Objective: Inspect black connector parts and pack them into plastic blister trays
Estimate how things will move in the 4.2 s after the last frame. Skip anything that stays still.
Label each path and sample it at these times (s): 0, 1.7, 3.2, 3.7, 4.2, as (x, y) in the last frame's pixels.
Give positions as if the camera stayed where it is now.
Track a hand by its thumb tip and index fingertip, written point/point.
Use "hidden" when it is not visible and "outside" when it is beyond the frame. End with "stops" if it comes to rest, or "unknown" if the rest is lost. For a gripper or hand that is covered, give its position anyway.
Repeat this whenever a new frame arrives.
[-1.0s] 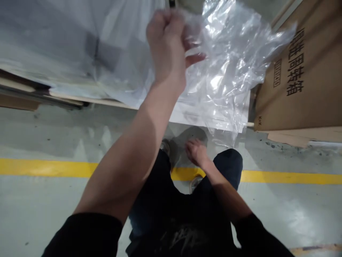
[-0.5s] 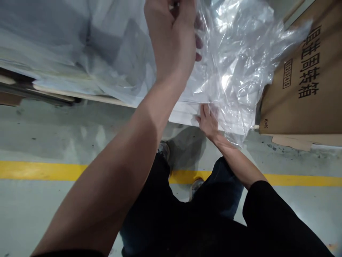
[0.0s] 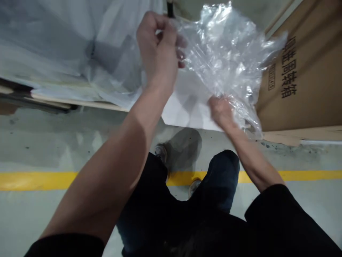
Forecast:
bunch of clear plastic bags: (227, 61) (213, 76) stops

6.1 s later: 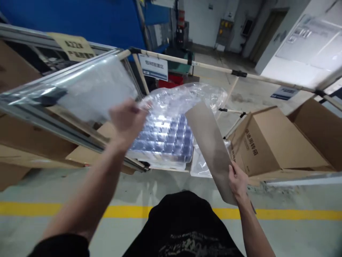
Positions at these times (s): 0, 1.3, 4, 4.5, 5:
white cardboard sheet: (214, 151) (211, 124) (185, 141) (180, 148) (168, 152)
clear plastic bag: (182, 100) (170, 112) (177, 130) (165, 137) (170, 132)
left hand: (153, 106)/(142, 116) (158, 96)/(161, 88) (142, 117)/(147, 124) (116, 153)/(141, 147) (118, 139)/(126, 139)
right hand: (231, 167)/(229, 162) (228, 150)/(224, 143) (181, 115)/(184, 119) (163, 117)/(174, 124) (191, 134)/(194, 142)

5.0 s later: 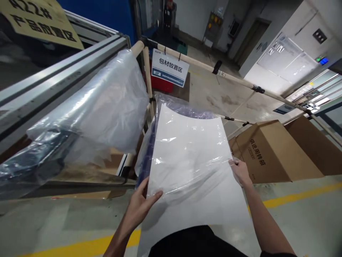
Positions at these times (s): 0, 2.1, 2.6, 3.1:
white cardboard sheet: (192, 175) (200, 150) (175, 137) (178, 137)
clear plastic bag: (190, 150) (198, 150) (174, 138) (177, 138)
left hand: (163, 188)/(158, 176) (151, 171)/(143, 168) unknown
right hand: (228, 159)/(230, 167) (228, 194)/(229, 198) (223, 171)/(226, 177) (231, 201)/(232, 205)

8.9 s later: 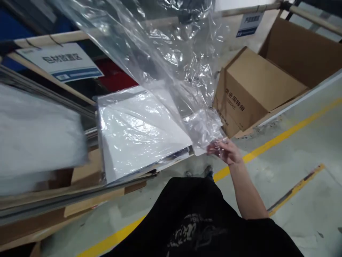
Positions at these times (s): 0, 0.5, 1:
clear plastic bag: (171, 57) (119, 107) (132, 127)
right hand: (219, 146)/(217, 146) (179, 131)/(190, 141) (175, 128)/(183, 138)

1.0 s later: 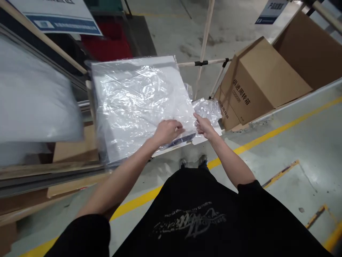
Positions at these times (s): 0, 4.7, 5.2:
white cardboard sheet: hidden (178, 124) (174, 114)
right hand: (191, 111)/(199, 122) (199, 172)/(188, 163) unknown

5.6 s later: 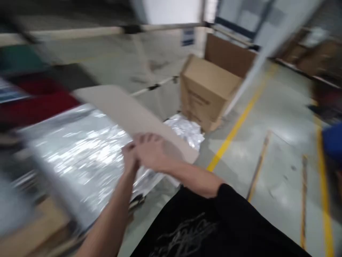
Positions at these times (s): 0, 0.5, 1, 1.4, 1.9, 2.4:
clear plastic bag: hidden (115, 164) (83, 158) (125, 173) (112, 177) (135, 166)
white cardboard sheet: (126, 131) (116, 123) (168, 138) (184, 155) (183, 167) (175, 174)

